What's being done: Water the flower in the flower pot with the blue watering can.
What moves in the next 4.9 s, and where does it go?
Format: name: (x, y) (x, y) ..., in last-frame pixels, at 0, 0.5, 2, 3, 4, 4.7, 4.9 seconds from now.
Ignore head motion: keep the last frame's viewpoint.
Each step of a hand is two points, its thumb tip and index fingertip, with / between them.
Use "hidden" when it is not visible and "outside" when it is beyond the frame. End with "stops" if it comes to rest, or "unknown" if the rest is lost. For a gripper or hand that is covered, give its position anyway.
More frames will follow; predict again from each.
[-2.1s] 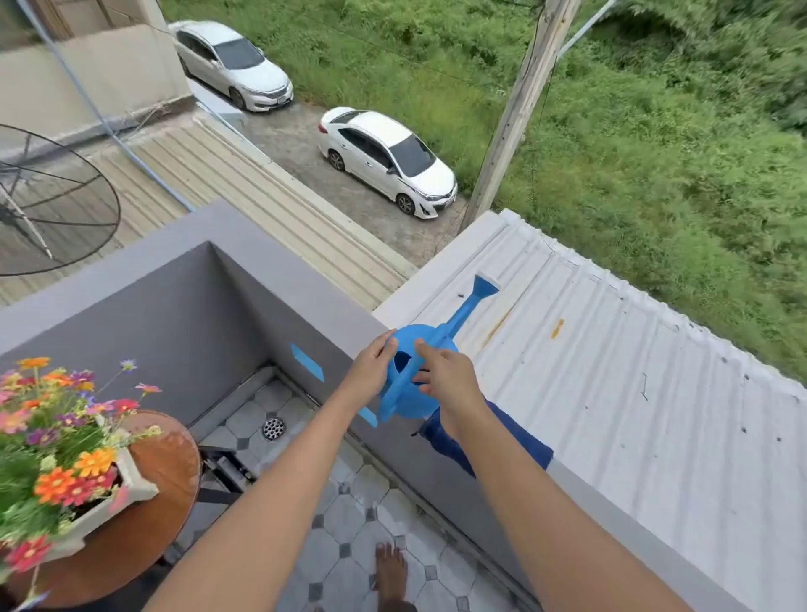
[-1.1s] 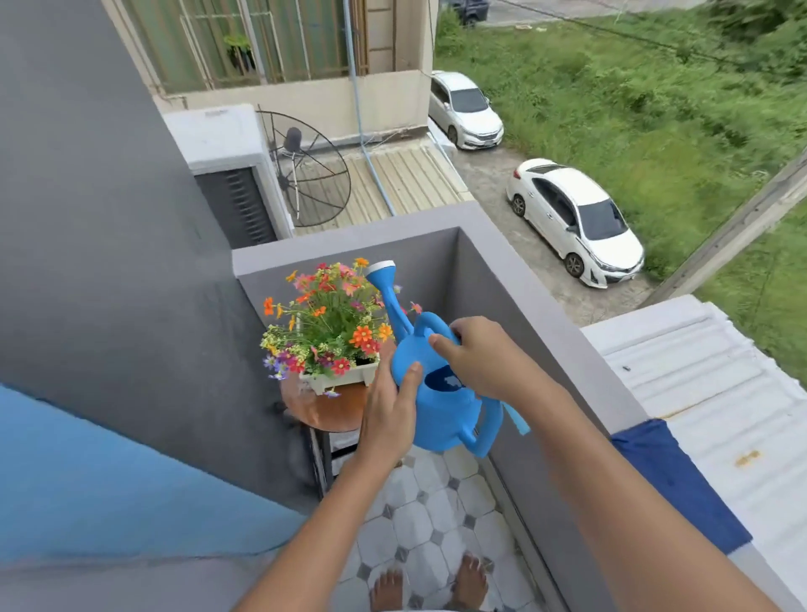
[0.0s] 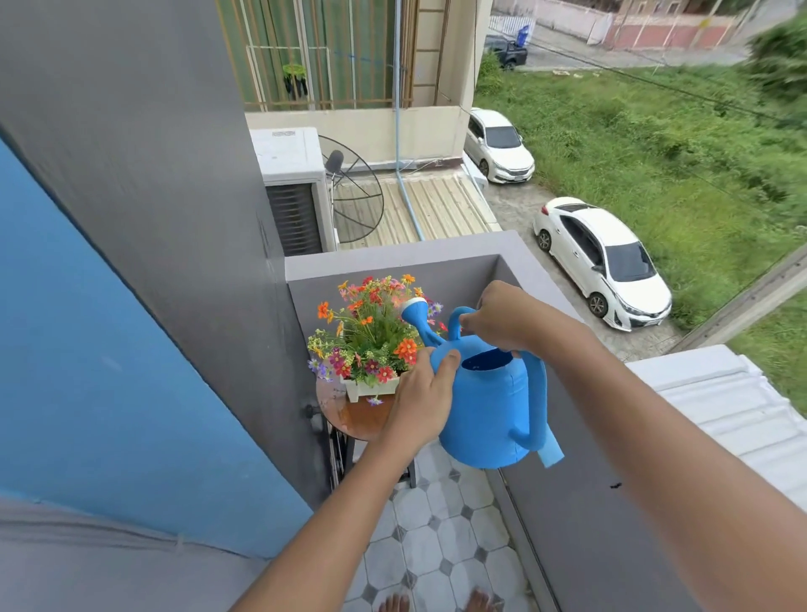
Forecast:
blue watering can: (483, 404) (466, 403) (503, 419) (461, 426) (576, 377) (648, 386) (650, 389)
left hand: (457, 348)/(454, 355) (440, 346)/(437, 355) (484, 355)/(477, 371) (434, 367)/(429, 379) (584, 344)/(580, 347) (663, 354)/(662, 361) (663, 354)/(658, 360)
right hand: (476, 316)/(491, 334) (460, 315)/(475, 330) (502, 330)/(518, 358) (445, 338)/(461, 351) (621, 342)/(606, 356) (689, 362)/(671, 366) (692, 364)/(675, 369)

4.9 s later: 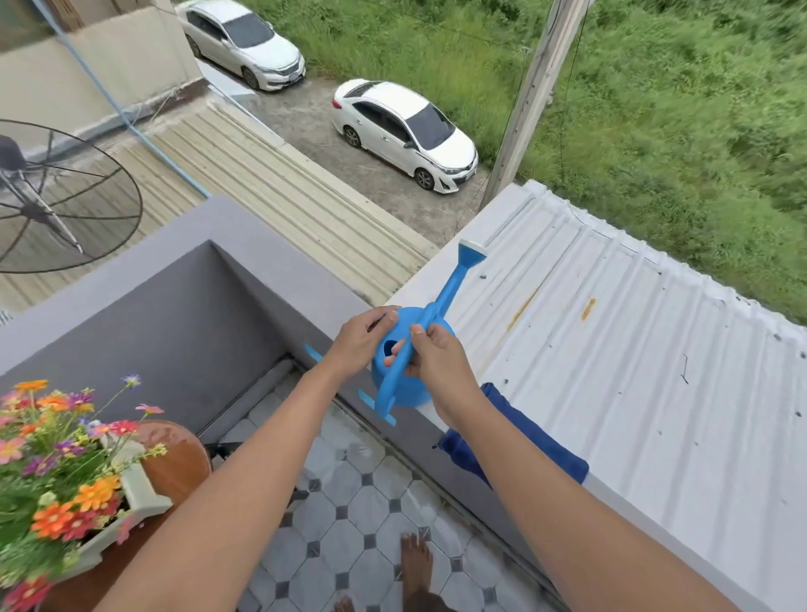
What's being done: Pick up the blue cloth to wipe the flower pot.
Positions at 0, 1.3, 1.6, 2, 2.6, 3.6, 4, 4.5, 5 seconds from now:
white pot of colorful flowers: (63, 486) (63, 486) (63, 486) (63, 486) (63, 486) (35, 480) outside outside outside
dark blue cloth: (523, 435) (506, 445) (510, 449) (477, 462) (240, 533) (166, 502) (94, 475) (79, 408) (74, 339)
left hand: (397, 314)/(404, 314) (464, 480)/(482, 460) (485, 476)/(486, 460) (452, 463)/(478, 443) (142, 529)/(177, 495) (62, 545)/(60, 543) (9, 527)/(15, 528) outside outside
right hand: (418, 325)/(404, 340) (534, 479)/(531, 460) (535, 482)/(531, 462) (489, 475)/(500, 422) (229, 523)/(242, 516) (154, 483)/(141, 472) (61, 455)/(52, 443) (62, 421)/(30, 444) (44, 325)/(43, 335)

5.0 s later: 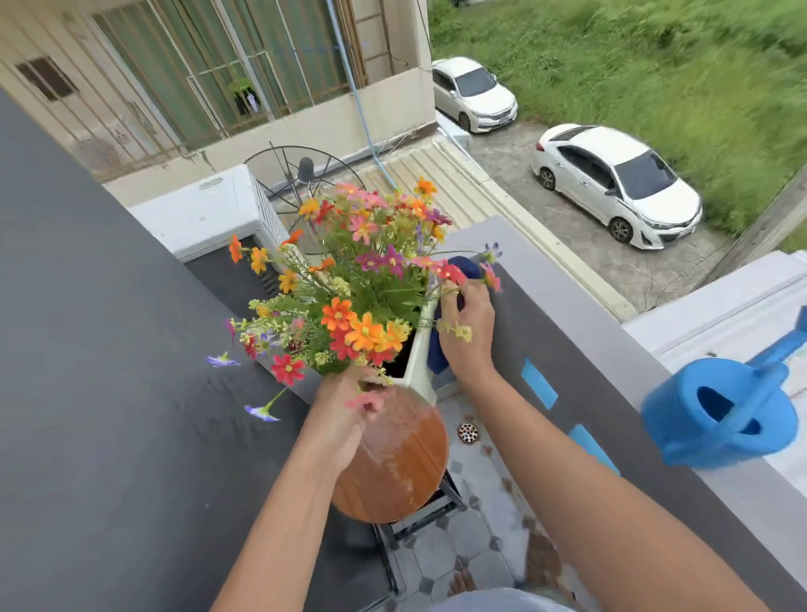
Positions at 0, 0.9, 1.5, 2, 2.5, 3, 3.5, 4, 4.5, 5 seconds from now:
white pot of colorful flowers: (366, 300) (369, 297) (389, 309) (393, 292) (359, 305) (328, 282) (323, 277) (325, 288) (336, 293) (340, 281)
dark blue cloth: (445, 303) (461, 309) (471, 365) (434, 372) (430, 355) (405, 350) (404, 318) (412, 341) (424, 324) (408, 340)
left hand: (369, 374)/(372, 377) (339, 357)/(347, 365) (323, 340)/(338, 365) (393, 333)/(398, 357) (353, 358)/(374, 375) (332, 343)/(357, 349) (334, 338)/(360, 352) (327, 348)/(353, 360) (337, 350)/(364, 367) (342, 333)/(370, 357)
right hand: (450, 288)/(442, 295) (450, 257)/(439, 277) (448, 317)/(471, 319) (433, 330)/(462, 344) (432, 319)/(435, 295) (385, 364)/(376, 341) (400, 306)/(389, 298) (401, 342)/(392, 326) (437, 285)/(423, 274) (411, 327)/(398, 317)

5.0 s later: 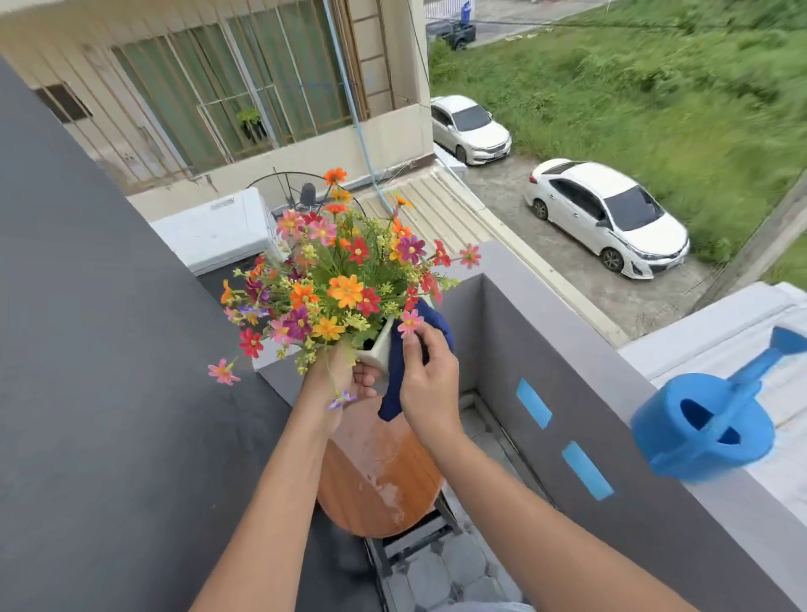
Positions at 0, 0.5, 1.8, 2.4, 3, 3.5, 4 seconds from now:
white pot of colorful flowers: (347, 293) (372, 297) (342, 295) (331, 291) (336, 308) (346, 326) (324, 357)
dark blue cloth: (410, 347) (473, 328) (401, 351) (419, 335) (440, 308) (439, 360) (439, 401)
left hand: (348, 340)/(374, 362) (327, 344)/(347, 366) (368, 342)/(384, 365) (353, 351)/(366, 357) (344, 370)/(347, 377) (337, 393)/(350, 378) (314, 408)/(326, 395)
right hand: (412, 335)/(401, 326) (439, 280)/(436, 288) (386, 339)/(409, 312) (427, 319)/(423, 299) (441, 303)/(423, 283) (423, 334)/(427, 332) (431, 380)/(411, 376)

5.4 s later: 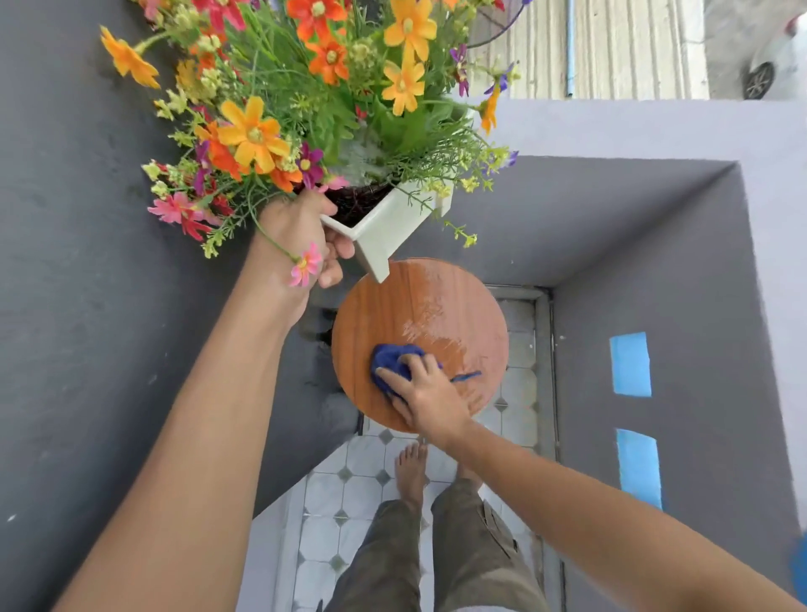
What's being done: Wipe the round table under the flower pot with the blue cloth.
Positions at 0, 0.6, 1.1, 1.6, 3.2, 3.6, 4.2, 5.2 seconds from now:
white pot of colorful flowers: (334, 132) (336, 127) (333, 135) (343, 156) (363, 171) (355, 168) (343, 165) (340, 162)
dark blue cloth: (395, 366) (401, 303) (421, 257) (398, 305) (417, 416) (457, 350) (369, 412) (405, 268)
left hand: (327, 207)/(340, 205) (321, 194)/(343, 181) (320, 203)/(336, 196) (333, 235)/(342, 238) (356, 262)/(368, 259) unknown
right hand: (396, 393)/(383, 367) (401, 328)/(394, 302) (417, 270)/(418, 250) (401, 324)/(394, 299) (423, 443)/(411, 417) (456, 372)/(464, 334) (381, 437)/(367, 409) (403, 288)/(412, 265)

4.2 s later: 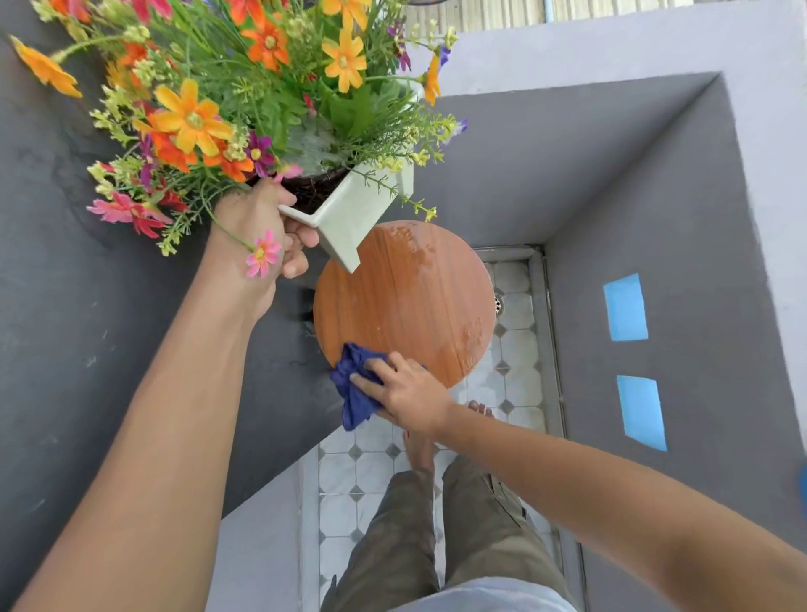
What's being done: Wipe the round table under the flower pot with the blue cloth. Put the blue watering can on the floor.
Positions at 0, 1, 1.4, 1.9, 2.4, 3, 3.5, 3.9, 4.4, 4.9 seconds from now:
blue watering can: (802, 486) (802, 486) (802, 486) (802, 486) (802, 486) (802, 486) (802, 486) outside (766, 423) (525, 352)
white pot of colorful flowers: (280, 114) (278, 112) (280, 133) (318, 240) (364, 287) (386, 289) stops
dark blue cloth: (358, 382) (379, 232) (374, 280) (421, 365) (489, 404) (602, 440) outside hidden outside (732, 452)
left hand: (287, 200)/(295, 208) (268, 184)/(284, 175) (274, 217)/(285, 220) (332, 313)/(344, 319) (402, 361)/(425, 367) (515, 370)/(529, 395) outside outside outside (614, 362)/(613, 394)
right hand: (373, 406)/(355, 379) (379, 253)/(386, 228) (382, 302)/(379, 273) (434, 388)/(425, 356) (493, 404)/(493, 407) (629, 419)/(607, 420) unknown

